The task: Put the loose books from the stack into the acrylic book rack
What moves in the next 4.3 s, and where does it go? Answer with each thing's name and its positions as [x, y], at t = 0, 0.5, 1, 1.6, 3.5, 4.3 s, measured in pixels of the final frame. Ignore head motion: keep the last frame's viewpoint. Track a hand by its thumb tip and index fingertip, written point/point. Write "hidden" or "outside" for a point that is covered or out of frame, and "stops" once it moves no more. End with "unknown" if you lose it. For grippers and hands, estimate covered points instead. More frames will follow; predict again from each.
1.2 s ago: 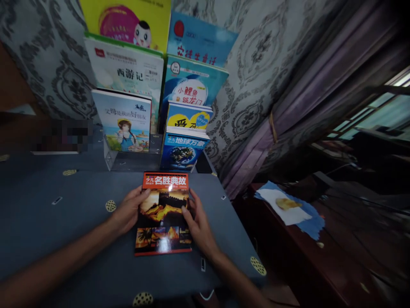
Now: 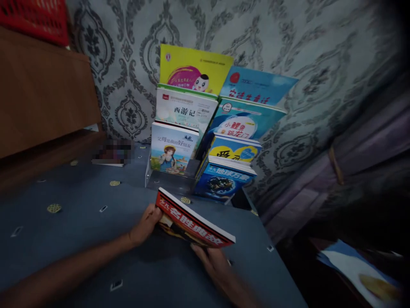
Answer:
red Great Wall cover book (名胜典故): [189, 228] [185, 217] [181, 211] [172, 205] [175, 225] [172, 218]
left hand: [161, 207]/[165, 213] [164, 221]/[175, 213] [156, 219]/[161, 212] [152, 212]/[158, 200] [159, 232]/[162, 225] [160, 233]/[166, 220]
right hand: [190, 244]/[184, 232] [196, 239]/[193, 233] [196, 230]/[197, 238] [189, 219]/[186, 220] [189, 236]/[182, 234] [189, 236]/[182, 231]

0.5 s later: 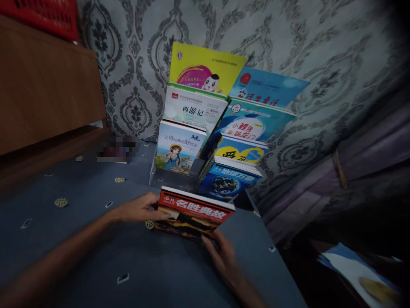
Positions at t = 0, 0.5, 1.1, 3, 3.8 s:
red Great Wall cover book (名胜典故): [191, 216] [187, 210] [178, 203] [180, 223] [177, 216]
left hand: [173, 219]/[182, 211] [163, 216]/[168, 210] [159, 210]/[165, 198] [164, 229]/[166, 223] [166, 230]/[170, 217]
right hand: [201, 237]/[197, 231] [202, 228]/[201, 236] [195, 218]/[191, 219] [194, 234]/[187, 232] [194, 234]/[187, 229]

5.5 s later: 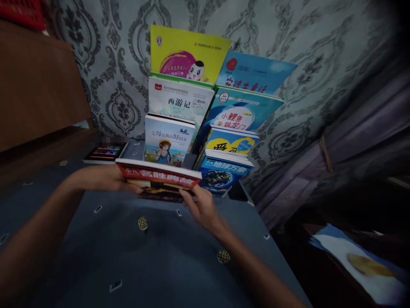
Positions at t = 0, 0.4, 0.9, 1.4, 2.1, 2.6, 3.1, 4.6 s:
red Great Wall cover book (名胜典故): [160, 183] [169, 142] [168, 153] [165, 158] [165, 164] stops
left hand: [141, 191]/[150, 186] [149, 146]/[148, 137] [151, 153]/[151, 148] unknown
right hand: [182, 190]/[178, 193] [188, 150]/[184, 142] [185, 156]/[180, 143] [181, 160]/[178, 154] [182, 163]/[184, 158] [182, 164]/[184, 161] [181, 164]/[183, 163] [157, 206]/[161, 203]

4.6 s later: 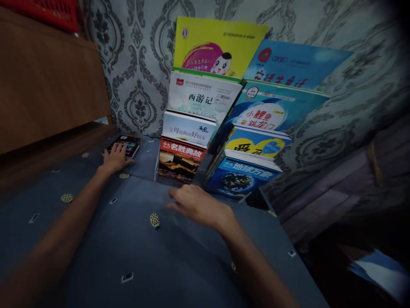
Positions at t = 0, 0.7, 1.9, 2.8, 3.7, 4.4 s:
black and orange lion cover book (动物王国): [123, 147] [120, 152] [123, 181] [147, 219] [152, 220] [152, 220]
left hand: [133, 157]/[126, 145] [127, 159]/[127, 160] [128, 171]/[121, 164] [144, 196]/[136, 188] [164, 145]/[160, 153] [164, 151]/[162, 154]
right hand: [170, 205]/[174, 202] [163, 212]/[163, 212] [165, 214]/[164, 215] [174, 205]/[168, 201] [197, 173]/[195, 161] [196, 178]/[193, 167]

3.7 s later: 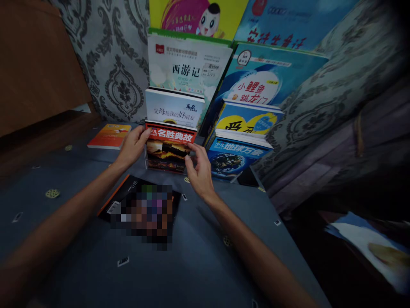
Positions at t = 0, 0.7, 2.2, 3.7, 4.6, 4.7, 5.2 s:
black and orange lion cover book (动物王国): [143, 206] [143, 206] [199, 218] stops
left hand: [150, 129]/[148, 138] [150, 135]/[149, 140] [167, 190]/[173, 189] [162, 189]/[170, 183] [162, 191]/[171, 186] stops
right hand: [187, 156]/[184, 144] [186, 161]/[183, 151] [205, 232]/[197, 226] [196, 208]/[189, 202] [203, 217]/[191, 207] [221, 204]/[211, 197] [245, 245]/[233, 234]

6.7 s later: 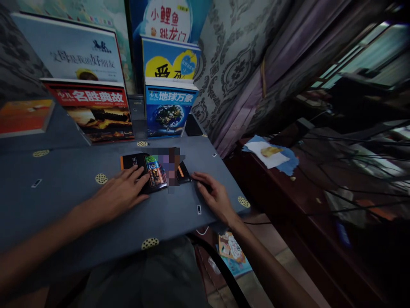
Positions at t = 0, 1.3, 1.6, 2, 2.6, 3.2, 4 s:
black and orange lion cover book (动物王国): [155, 172] [156, 170] [150, 160] [159, 162] [163, 176] [164, 181] [166, 182]
left hand: [149, 194]/[150, 176] [125, 192]/[141, 170] [116, 175]/[125, 154] [137, 172]/[145, 156] [143, 173]/[141, 163] [142, 182]/[142, 166] [143, 181]/[140, 168]
right hand: [198, 183]/[193, 173] [170, 177]/[168, 161] [172, 166]/[169, 166] [178, 169]/[174, 168] [178, 176]/[180, 159] [171, 169]/[167, 161] [176, 155]/[168, 149]

